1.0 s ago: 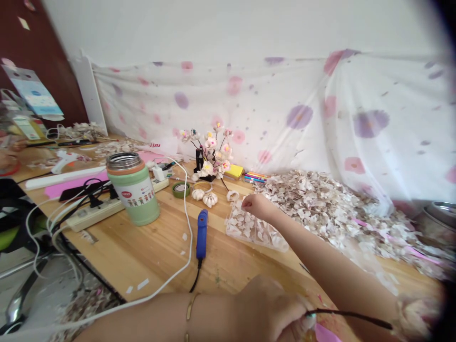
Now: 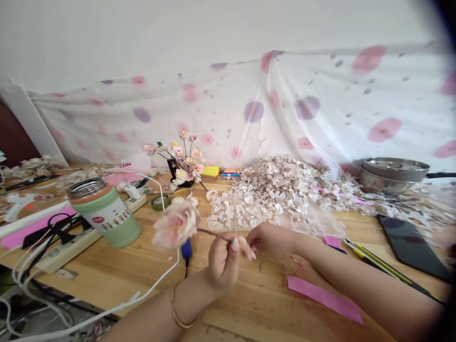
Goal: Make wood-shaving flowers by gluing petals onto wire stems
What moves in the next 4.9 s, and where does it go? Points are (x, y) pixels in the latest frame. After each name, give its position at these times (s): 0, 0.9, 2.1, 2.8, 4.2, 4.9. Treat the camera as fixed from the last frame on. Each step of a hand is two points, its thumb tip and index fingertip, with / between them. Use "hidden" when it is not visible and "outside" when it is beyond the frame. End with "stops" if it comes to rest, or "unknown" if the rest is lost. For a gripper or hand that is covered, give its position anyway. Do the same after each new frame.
wood-shaving flower on wire stem: (182, 226) hidden (295, 229) (311, 239) (318, 244) (331, 243)
right hand: (259, 248)/(250, 256) (248, 226)/(236, 231) unknown

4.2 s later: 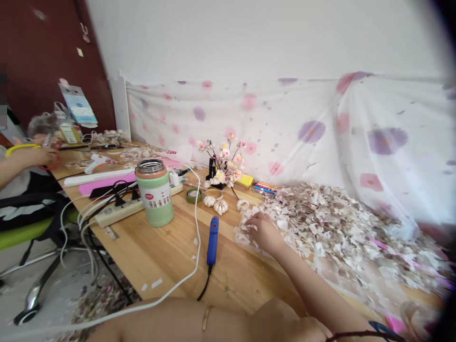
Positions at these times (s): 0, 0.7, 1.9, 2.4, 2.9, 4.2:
wood-shaving flower on wire stem: (395, 332) outside outside outside outside outside
right hand: (250, 228)/(245, 225) (267, 222)/(262, 221) (267, 223)/(264, 222) (254, 221)/(255, 219) (274, 224)/(275, 222) (274, 225)/(266, 225)

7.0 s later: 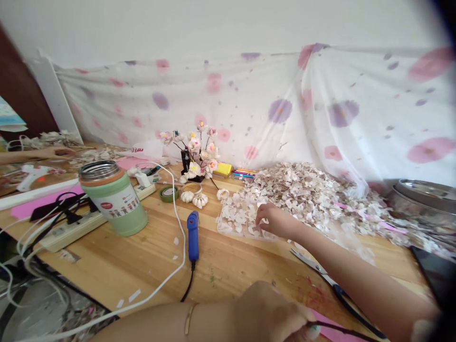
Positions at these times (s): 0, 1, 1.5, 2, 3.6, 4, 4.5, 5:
wood-shaving flower on wire stem: (349, 332) outside outside outside (316, 223) (248, 295) outside hidden
blue hot glue gun: (193, 236) (193, 236) (193, 236) (193, 236) (193, 236) (193, 236) (240, 259) (312, 294)
left hand: (317, 339)/(311, 329) (315, 340)/(310, 332) outside/(314, 331) (317, 341)/(312, 333) (309, 311)/(299, 293) (251, 318)/(263, 293) (190, 339)/outside unknown
right hand: (262, 226)/(257, 228) (274, 214)/(268, 216) (268, 211)/(264, 212) (259, 215)/(262, 215) (303, 286)/(300, 292) outside unknown

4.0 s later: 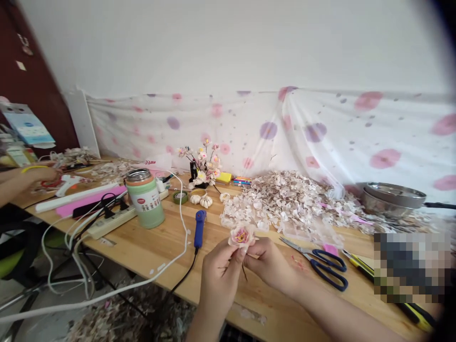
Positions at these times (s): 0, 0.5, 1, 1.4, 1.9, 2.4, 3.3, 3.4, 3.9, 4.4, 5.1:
wood-shaving flower on wire stem: (242, 238) (226, 261) (192, 267) (251, 236) (260, 240) (263, 242) (270, 247) stops
blue hot glue gun: (199, 229) (234, 242) (286, 260) (350, 284) (321, 299) (309, 310) (301, 305) (301, 304) (304, 302) (308, 301) (311, 297)
left hand: (244, 248)/(251, 238) (212, 251)/(225, 244) (220, 264)/(224, 259) (258, 255)/(263, 260) (266, 253)/(264, 263) (273, 253)/(273, 270) (280, 258)/(278, 274) (280, 258)/(278, 275) (277, 259)/(278, 276) stops

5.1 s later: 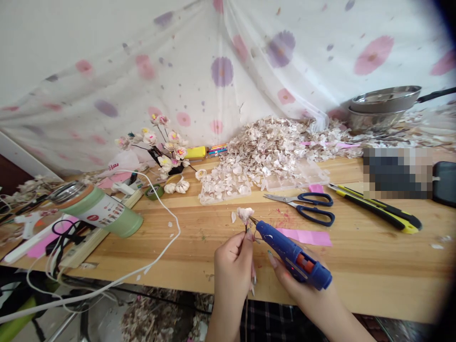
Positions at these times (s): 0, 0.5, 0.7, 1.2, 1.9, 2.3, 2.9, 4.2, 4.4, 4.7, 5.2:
wood-shaving flower on wire stem: (246, 217) (246, 218) (246, 218) (246, 218) (160, 225) (144, 224) (154, 214) (227, 185) stops
blue hot glue gun: (291, 255) (293, 254) (293, 254) (294, 252) (242, 229) (184, 209) (180, 211) stops
left hand: (253, 230)/(259, 244) (254, 230)/(259, 246) (254, 230)/(260, 245) (253, 232)/(258, 244) (169, 234)/(181, 237) (149, 235)/(166, 235) (160, 227)/(173, 230) (225, 197)/(218, 208) (225, 196)/(221, 208) (225, 195)/(223, 208) (226, 197)/(224, 209)
right hand: (272, 255)/(281, 267) (273, 254)/(281, 267) (273, 254)/(282, 267) (275, 253)/(286, 268) (232, 245)/(230, 242) (174, 212)/(183, 214) (184, 226)/(191, 213) (236, 216)/(234, 218) (237, 214)/(237, 218) (243, 218)/(237, 216) (240, 217)/(241, 219)

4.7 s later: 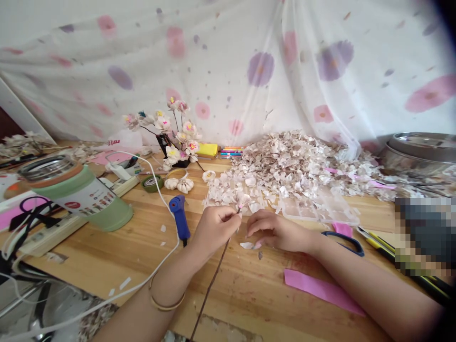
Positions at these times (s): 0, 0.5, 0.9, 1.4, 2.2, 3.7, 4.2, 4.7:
wood-shaving flower on wire stem: (242, 204) (244, 206) (245, 208) (248, 210) (251, 212) (244, 206) stops
small white wood-shaving petal: (247, 245) (247, 245) (247, 245) (252, 248) (264, 223) (246, 201) hidden hidden
left hand: (240, 215)/(235, 232) (241, 218)/(237, 235) (242, 220)/(238, 235) (244, 222)/(239, 239) (243, 226)/(234, 239) (241, 219)/(230, 235) (241, 223)/(229, 242) (241, 225)/(227, 243)
right hand: (254, 247)/(247, 242) (250, 244)/(250, 245) (262, 238)/(259, 234) (258, 244)/(252, 247) (269, 218)/(270, 217) (277, 191)/(276, 197) (262, 227)/(249, 212) (262, 230)/(246, 210)

